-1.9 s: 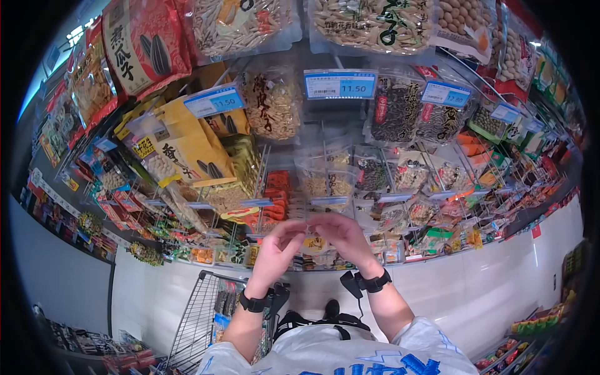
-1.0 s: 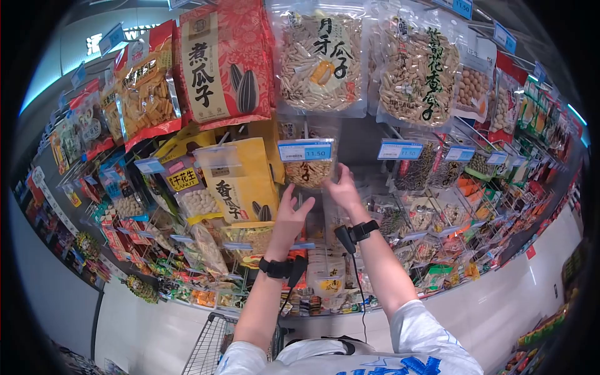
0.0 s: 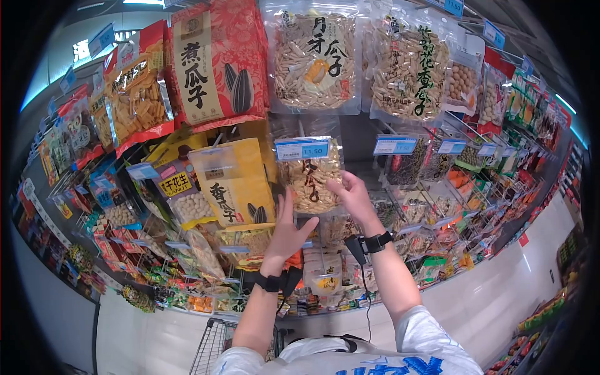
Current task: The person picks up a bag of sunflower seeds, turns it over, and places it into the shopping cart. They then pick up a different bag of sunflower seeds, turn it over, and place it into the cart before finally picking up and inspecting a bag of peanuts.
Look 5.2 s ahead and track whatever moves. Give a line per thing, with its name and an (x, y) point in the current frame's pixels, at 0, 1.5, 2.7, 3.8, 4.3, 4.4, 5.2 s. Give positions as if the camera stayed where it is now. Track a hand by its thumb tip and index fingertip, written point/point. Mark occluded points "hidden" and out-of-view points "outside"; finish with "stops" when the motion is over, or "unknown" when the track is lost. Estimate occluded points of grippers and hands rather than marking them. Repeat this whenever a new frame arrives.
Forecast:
clear bag of sunflower seeds: (310, 175) (341, 225) (320, 228) (331, 225) (327, 231) (313, 238) (326, 243)
left hand: (313, 219)/(286, 189) (338, 285)/(329, 249) (307, 272)/(301, 257) (341, 290)/(318, 257) (342, 293)/(314, 248) (318, 293)/(311, 249) (304, 272)/(301, 260)
right hand: (330, 182)/(329, 173) (357, 257)/(357, 237) (342, 263)/(334, 250) (346, 256)/(342, 241) (346, 276)/(343, 241) (337, 287)/(338, 250) (354, 261)/(350, 246)

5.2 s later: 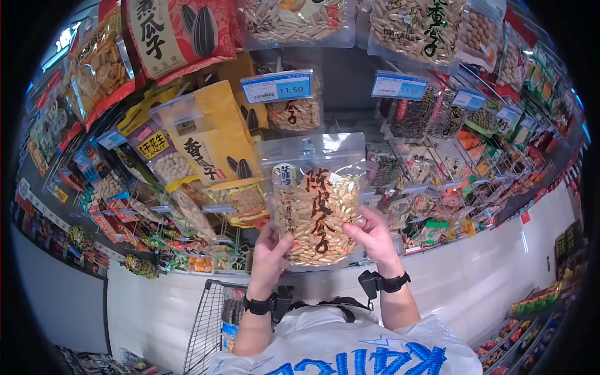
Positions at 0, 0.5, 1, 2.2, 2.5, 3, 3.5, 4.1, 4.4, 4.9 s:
clear bag of sunflower seeds: (315, 202) (316, 224) (323, 249) (318, 291) (284, 308) (317, 335) (310, 340) outside outside outside
left hand: (289, 236)/(287, 222) (294, 245)/(285, 234) (295, 257)/(285, 240) (259, 284)/(282, 272) (252, 296)/(275, 292) (284, 323)/(282, 300) (297, 352)/(282, 336) outside outside outside
right hand: (347, 226)/(344, 207) (344, 236)/(340, 218) (347, 246)/(341, 227) (389, 265)/(356, 251) (363, 295)/(346, 279) (359, 296)/(352, 279) (340, 316)/(332, 310) outside outside (227, 362)/(226, 354)

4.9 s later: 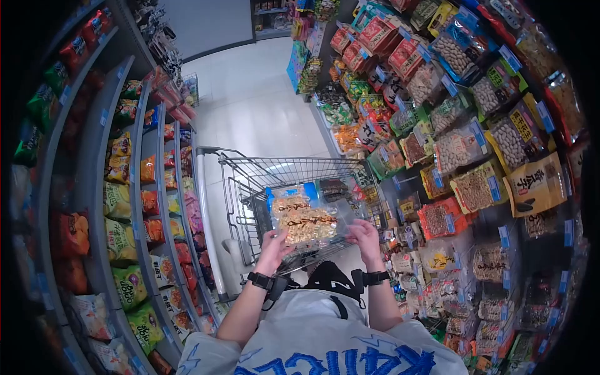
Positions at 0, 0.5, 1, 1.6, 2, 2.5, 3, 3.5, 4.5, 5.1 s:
clear bag of sunflower seeds: (312, 223) (307, 190) (298, 186) (285, 164) stops
wire shopping cart: (291, 216) (291, 216) (291, 216) (291, 216) (291, 212) (295, 206) (302, 183) (297, 160) (374, 157) (374, 157)
left hand: (285, 231)/(280, 231) (283, 213)/(278, 211) (276, 210)/(269, 206) (299, 224)/(295, 222) (311, 263)/(304, 257) (311, 259)/(306, 253) (305, 236)/(302, 229) (305, 217)/(309, 195) (382, 223)/(377, 205) (518, 213)/(521, 190)
right hand: (352, 227)/(354, 220) (331, 202)/(333, 198) (317, 201)/(317, 196) (333, 224)/(333, 222) (350, 242)/(370, 236) (340, 242)/(345, 252) (334, 221)/(339, 229) (369, 233)/(370, 235) (418, 244)/(416, 240) (516, 250)/(516, 245)

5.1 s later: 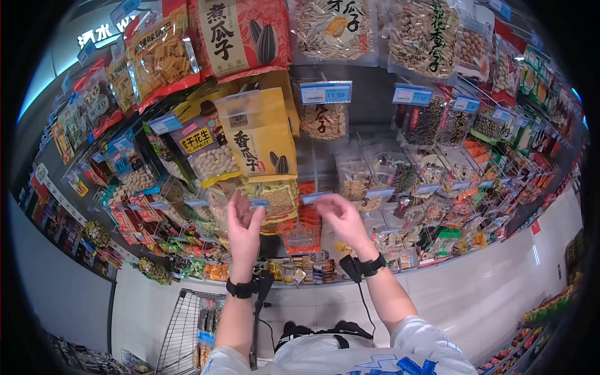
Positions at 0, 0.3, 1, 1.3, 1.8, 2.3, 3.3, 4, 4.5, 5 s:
yellow bag of sunflower seeds: (258, 136) (258, 136) (257, 154) (260, 180) (272, 224) (275, 234) (279, 231) (280, 246) (269, 232) (270, 226)
left hand: (261, 211)/(240, 192) (250, 181)/(227, 166) (237, 205)/(226, 177) (240, 231)/(217, 196) (253, 256)/(246, 234) (249, 251)/(256, 243) (264, 265)/(247, 243) (267, 265)/(259, 239) (233, 257)/(250, 247) (241, 253)/(247, 242)
right hand: (320, 209)/(318, 201) (290, 172)/(305, 149) (265, 178)/(272, 162) (269, 205)/(275, 189) (285, 245)/(291, 227) (284, 258)/(292, 237) (308, 244)/(292, 237) (293, 253)/(282, 244) (291, 254)/(293, 237) (290, 258)/(305, 230)

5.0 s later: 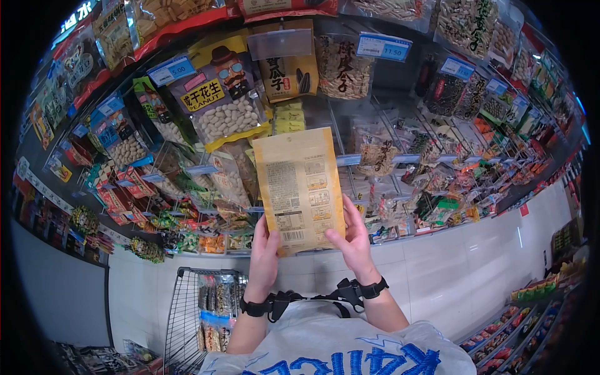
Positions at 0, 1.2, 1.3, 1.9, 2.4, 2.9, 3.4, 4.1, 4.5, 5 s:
yellow bag of sunflower seeds: (299, 192) (315, 192) (310, 196) (292, 212) (309, 210) (322, 239) (304, 219) (310, 233) (342, 238) (349, 236)
left hand: (269, 227)/(272, 212) (314, 250)/(302, 228) (317, 249)/(296, 224) (287, 249)/(286, 227) (298, 239)/(290, 221) (298, 246)/(284, 225) (297, 248)/(286, 230) (260, 229)/(285, 227) (294, 229)/(316, 225) (328, 252)/(325, 240)
right hand: (330, 229)/(342, 196) (328, 238)/(328, 214) (328, 244)/(325, 214) (336, 226)/(345, 200) (336, 233)/(335, 213) (334, 244)/(334, 217) (331, 243)/(333, 214) (359, 219)/(333, 226) (375, 222)/(359, 220) (374, 251)/(372, 218)

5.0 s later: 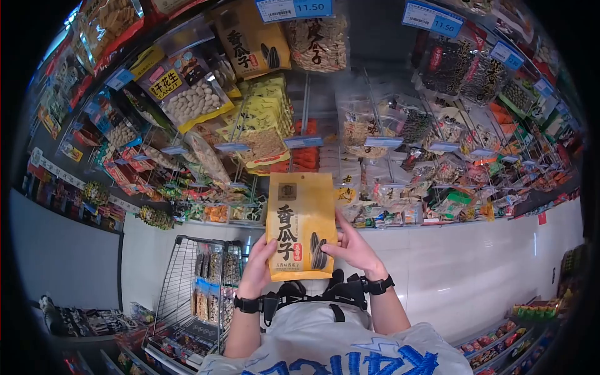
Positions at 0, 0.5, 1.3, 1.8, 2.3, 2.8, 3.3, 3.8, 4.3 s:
yellow bag of sunflower seeds: (301, 226) (232, 256) (163, 302) (148, 315) (168, 296) (198, 268) (204, 265) (197, 264) (192, 270)
left hand: (273, 241)/(278, 227) (242, 278)/(237, 261) (172, 321)/(173, 309) (155, 337)/(156, 327) (169, 311)/(173, 308) (203, 284)/(204, 283) (214, 280)/(214, 282) (208, 283)/(211, 282) (202, 289)/(207, 286)
right hand: (325, 248)/(335, 209) (251, 267)/(254, 237) (178, 301)/(180, 291) (159, 309)/(156, 298) (179, 277)/(179, 276) (211, 260)/(214, 249) (215, 260)/(215, 245) (210, 258)/(212, 251) (222, 273)/(229, 268)

